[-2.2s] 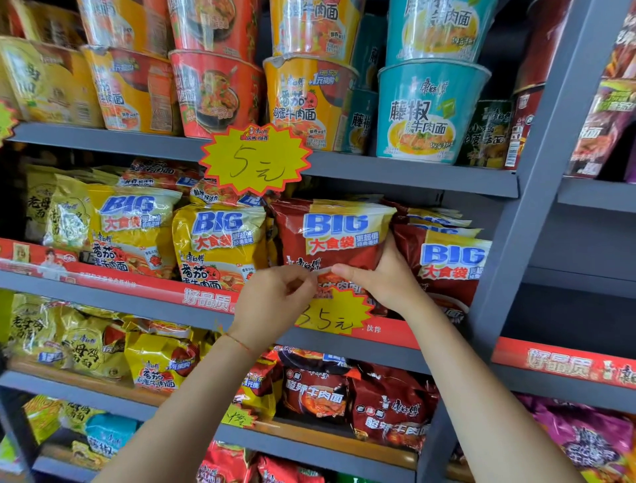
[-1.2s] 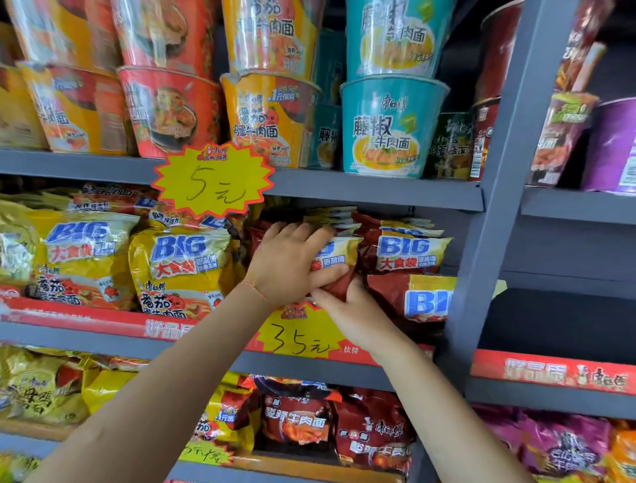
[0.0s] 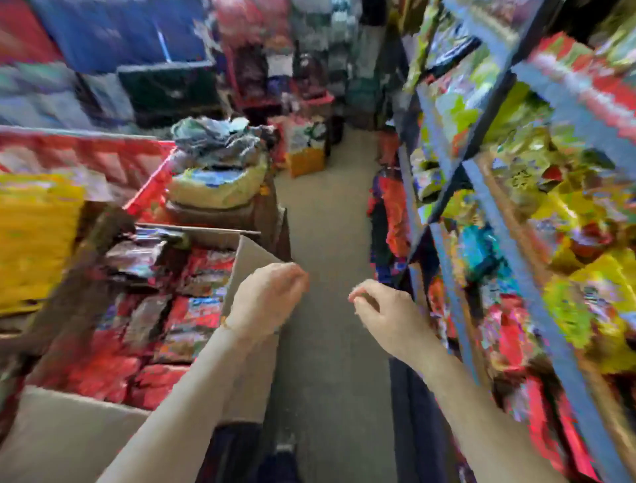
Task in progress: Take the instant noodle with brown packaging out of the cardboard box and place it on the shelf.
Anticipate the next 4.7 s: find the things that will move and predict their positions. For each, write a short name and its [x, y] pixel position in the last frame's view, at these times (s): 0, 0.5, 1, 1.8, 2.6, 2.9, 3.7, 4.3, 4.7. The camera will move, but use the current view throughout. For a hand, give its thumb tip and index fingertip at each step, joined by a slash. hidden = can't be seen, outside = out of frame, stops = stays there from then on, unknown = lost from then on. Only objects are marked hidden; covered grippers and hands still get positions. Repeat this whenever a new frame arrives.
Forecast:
pair of brown instant noodle packets: [144, 254] [144, 254] [139, 254] [195, 258] [462, 382] outside hidden hidden hidden
left hand: [305, 278]/[305, 285] [134, 290]/[132, 289] [119, 281]/[130, 280] [131, 265]/[166, 272] [403, 334]/[415, 327] [634, 360]/outside unknown
right hand: [357, 300]/[350, 305] [180, 273]/[176, 272] [135, 245]/[156, 261] [191, 246]/[192, 255] [554, 461]/[481, 384] outside unknown

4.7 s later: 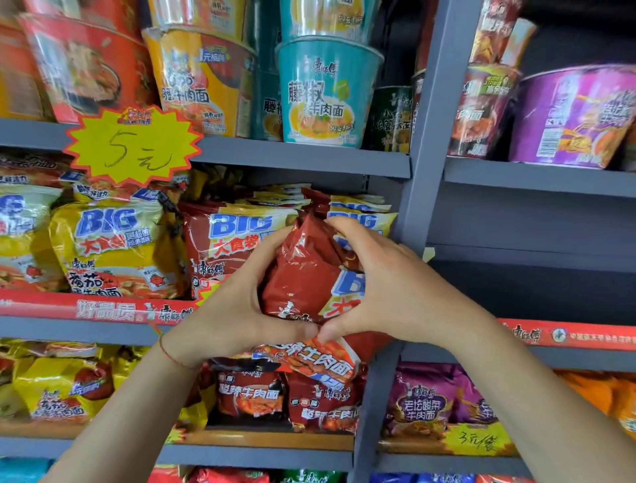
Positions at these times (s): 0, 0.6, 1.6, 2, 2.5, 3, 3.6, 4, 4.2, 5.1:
pair of brown instant noodle packets: [316, 299] [336, 323] [313, 283] [319, 258] [305, 254] [321, 253] [325, 252] [324, 265] [329, 264] [347, 268]
left hand: [314, 331]/[307, 232] [299, 261]/[298, 252] [308, 206]/[311, 218] [289, 190]/[292, 201] [292, 189]/[302, 201] [295, 186]/[298, 200] [301, 188]/[302, 209] [319, 181]/[316, 196] [317, 182]/[316, 202] [344, 296]/[358, 202]
right hand: [311, 346]/[318, 214] [330, 367]/[350, 235] [309, 334]/[323, 208] [320, 291]/[305, 187] [324, 280]/[304, 185] [337, 280]/[320, 194] [340, 270]/[325, 189] [327, 290]/[319, 221] [323, 284]/[318, 211] [482, 243]/[464, 235]

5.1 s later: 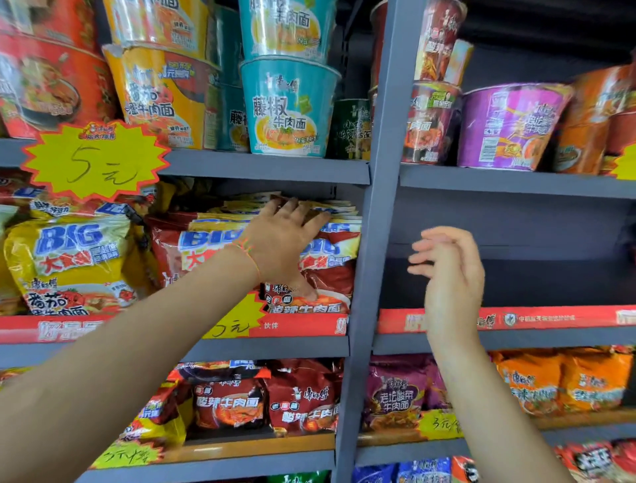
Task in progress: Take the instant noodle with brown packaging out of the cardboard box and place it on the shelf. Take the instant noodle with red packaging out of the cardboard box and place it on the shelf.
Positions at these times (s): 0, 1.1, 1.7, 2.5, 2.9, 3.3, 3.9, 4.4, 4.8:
left hand: [316, 297]/[326, 208] [337, 302]/[330, 231] [151, 428]/[154, 435] unknown
right hand: [435, 240]/[420, 234] [419, 236]/[365, 248] [224, 388]/[219, 407] unknown

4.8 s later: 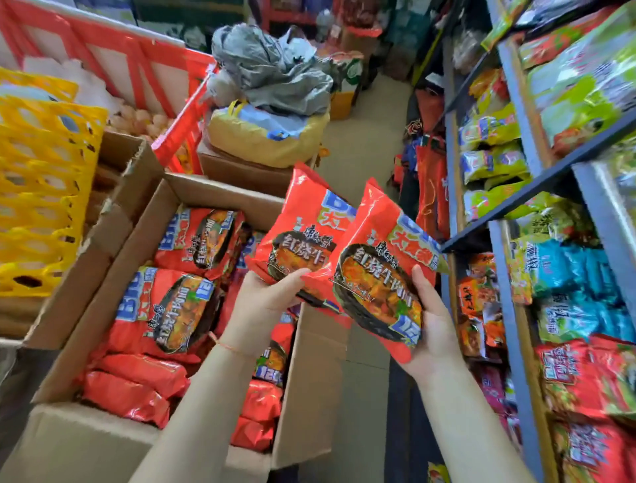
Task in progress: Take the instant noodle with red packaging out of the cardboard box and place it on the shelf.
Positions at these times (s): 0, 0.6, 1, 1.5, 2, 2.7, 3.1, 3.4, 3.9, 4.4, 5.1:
red instant noodle packet: [383, 271] outside hidden hidden hidden hidden hidden hidden hidden hidden hidden
pair of red instant noodle packets: [256, 413] [256, 413] [256, 413] [256, 413] [256, 413] [256, 413] [256, 413] [256, 413] [256, 413] [213, 398] [211, 393]
right hand: [407, 267]/[374, 260] outside unknown

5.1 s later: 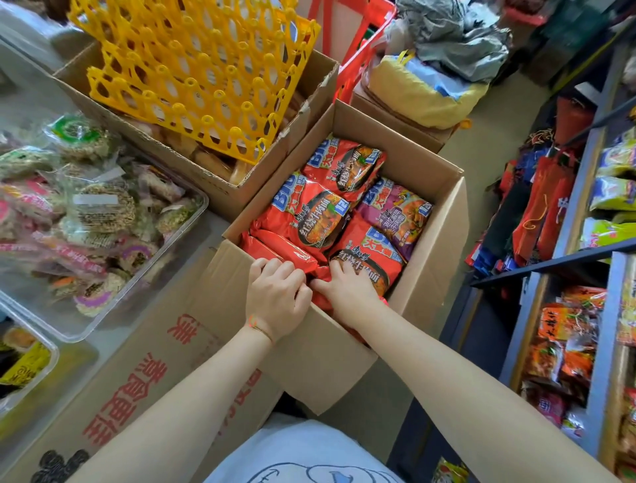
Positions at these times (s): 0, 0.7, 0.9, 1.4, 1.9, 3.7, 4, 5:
pair of red instant noodle packets: [323, 291] [329, 290] [327, 288] [395, 262] [503, 355] hidden hidden hidden
left hand: [297, 278]/[293, 288] [300, 278]/[295, 291] [300, 277]/[299, 290] [342, 245]/[322, 226] [471, 325]/[470, 316] unknown
right hand: [325, 301]/[312, 279] [328, 316]/[321, 285] [321, 311]/[321, 284] [400, 254]/[411, 218] [547, 360]/[530, 343] unknown

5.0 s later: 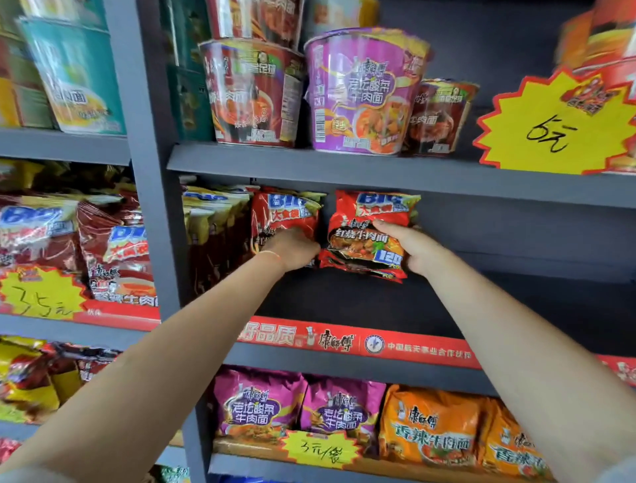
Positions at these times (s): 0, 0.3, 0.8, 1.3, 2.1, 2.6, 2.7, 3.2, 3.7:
pair of red instant noodle packets: [370, 234] [352, 235] [346, 234] [351, 235] hidden hidden hidden hidden hidden
left hand: [315, 249]/[312, 258] [308, 250]/[301, 222] [318, 249]/[296, 215] [312, 246]/[315, 244] unknown
right hand: [367, 229]/[373, 229] [354, 237]/[369, 225] [345, 233]/[357, 229] [363, 229]/[362, 228] unknown

